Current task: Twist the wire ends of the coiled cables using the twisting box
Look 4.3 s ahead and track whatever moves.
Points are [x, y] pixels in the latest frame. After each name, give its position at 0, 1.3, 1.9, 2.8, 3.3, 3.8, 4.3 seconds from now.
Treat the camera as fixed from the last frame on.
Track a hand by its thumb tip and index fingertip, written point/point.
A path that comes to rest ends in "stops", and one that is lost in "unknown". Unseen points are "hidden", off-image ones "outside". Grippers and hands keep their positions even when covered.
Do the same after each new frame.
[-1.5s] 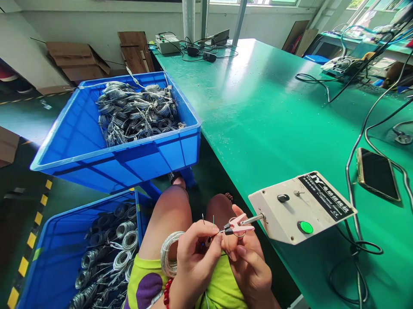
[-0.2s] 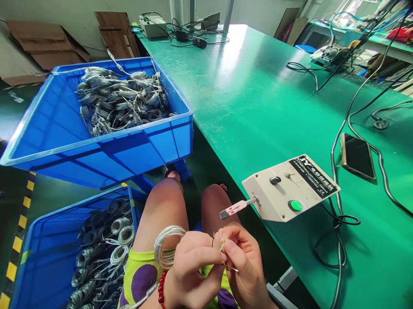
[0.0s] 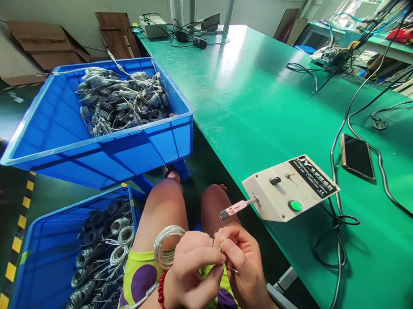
coiled silver cable: [168, 246] [169, 236] [171, 237] [168, 240] [167, 243] [167, 243] [160, 238]
left hand: [217, 265]/[224, 265] [207, 222]/[208, 223] [209, 220]/[212, 219] [215, 223]/[216, 222] [212, 238]/[216, 239] [221, 258]/[224, 258] [205, 220]/[209, 218]
right hand: [224, 237]/[220, 246] [242, 205]/[228, 207] [243, 208]/[231, 204] [226, 227]/[214, 226] [222, 235]/[218, 232] [223, 227]/[218, 221] [248, 211]/[235, 201]

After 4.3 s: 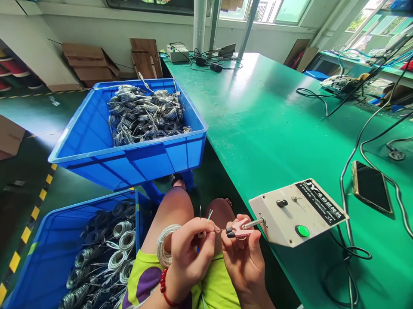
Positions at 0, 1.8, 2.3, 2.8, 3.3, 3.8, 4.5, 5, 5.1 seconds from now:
coiled silver cable: [169, 245] [160, 257] [159, 256] [158, 256] [157, 254] [157, 254] [156, 254] [154, 270] [140, 274]
left hand: [211, 233]/[216, 231] [204, 247]/[211, 245] [191, 238]/[185, 226] [193, 242]/[180, 232] [193, 232]/[192, 225] [190, 230]/[195, 229] [193, 234]/[192, 207] [164, 288]/[158, 242] [151, 284]/[143, 246]

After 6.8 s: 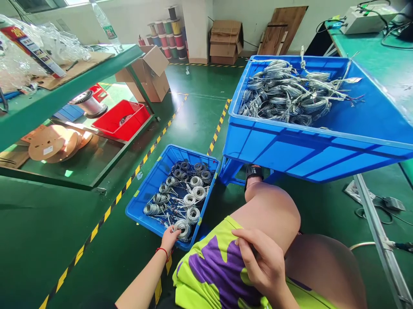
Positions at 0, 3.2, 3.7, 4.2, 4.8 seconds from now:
coiled silver cable: [181, 228] hidden hidden hidden [217, 288]
coiled silver cable: hidden [370, 96] outside [239, 274] [282, 290]
left hand: [182, 226]/[181, 227] outside/[409, 90] unknown

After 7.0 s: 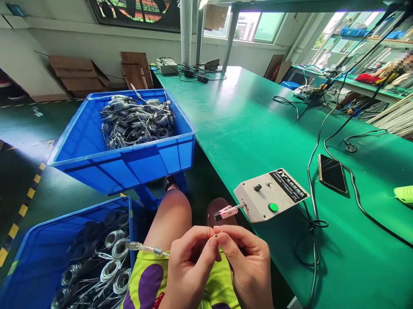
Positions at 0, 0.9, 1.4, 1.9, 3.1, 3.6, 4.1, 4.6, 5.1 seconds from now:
coiled silver cable: [165, 254] [163, 249] [168, 246] [171, 241] [169, 248] [172, 247] [170, 248] stops
left hand: [219, 237]/[221, 245] [207, 221]/[207, 228] [207, 218]/[210, 222] [211, 220]/[213, 218] [209, 236]/[211, 236] [218, 248]/[221, 249] [213, 245]/[221, 250] [212, 245]/[220, 243] [211, 243]/[216, 241]
right hand: [216, 231]/[208, 233] [231, 209]/[214, 218] [235, 208]/[222, 206] [236, 209]/[224, 207] [221, 238]/[217, 240] [222, 237]/[222, 245] [223, 236]/[224, 243] [216, 240]/[215, 242] [216, 237]/[214, 241]

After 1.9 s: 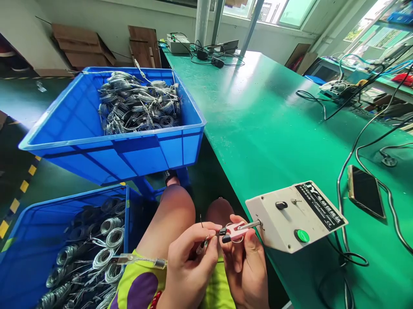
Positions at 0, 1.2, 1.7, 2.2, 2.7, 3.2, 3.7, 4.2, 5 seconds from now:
coiled silver cable: [163, 263] [160, 270] [163, 271] [161, 271] [162, 273] [158, 273] [157, 269] [161, 263] [162, 266]
left hand: [215, 237]/[219, 238] [212, 259]/[214, 262] [222, 277]/[227, 283] [218, 277]/[226, 285] [215, 273]/[226, 275] [214, 270]/[221, 270] [210, 247]/[213, 248] [210, 240]/[213, 241] [212, 239]/[216, 239]
right hand: [248, 227]/[231, 218] [227, 265]/[221, 263] [230, 267]/[227, 272] [230, 263]/[228, 267] [222, 273]/[219, 269] [223, 270]/[218, 269] [249, 231]/[228, 236] [247, 234]/[236, 218] [250, 232]/[239, 218]

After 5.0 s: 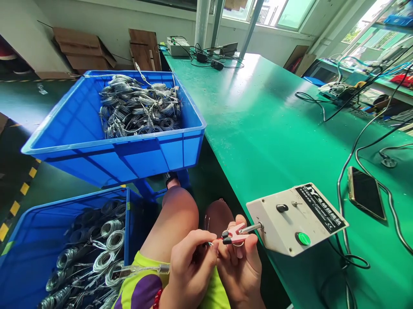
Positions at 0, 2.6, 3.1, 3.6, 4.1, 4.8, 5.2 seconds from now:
coiled silver cable: [165, 270] [135, 305] [140, 295] [142, 294] [140, 296] stops
left hand: [214, 242]/[218, 242] [200, 268]/[208, 277] [203, 277]/[209, 278] [205, 277]/[210, 281] [205, 273]/[214, 279] [202, 270]/[218, 275] [200, 267]/[214, 273]
right hand: [251, 235]/[240, 221] [185, 278]/[186, 280] [211, 277]/[208, 276] [214, 273]/[213, 273] [226, 277]/[229, 293] [219, 272]/[216, 296] [220, 280]/[212, 279]

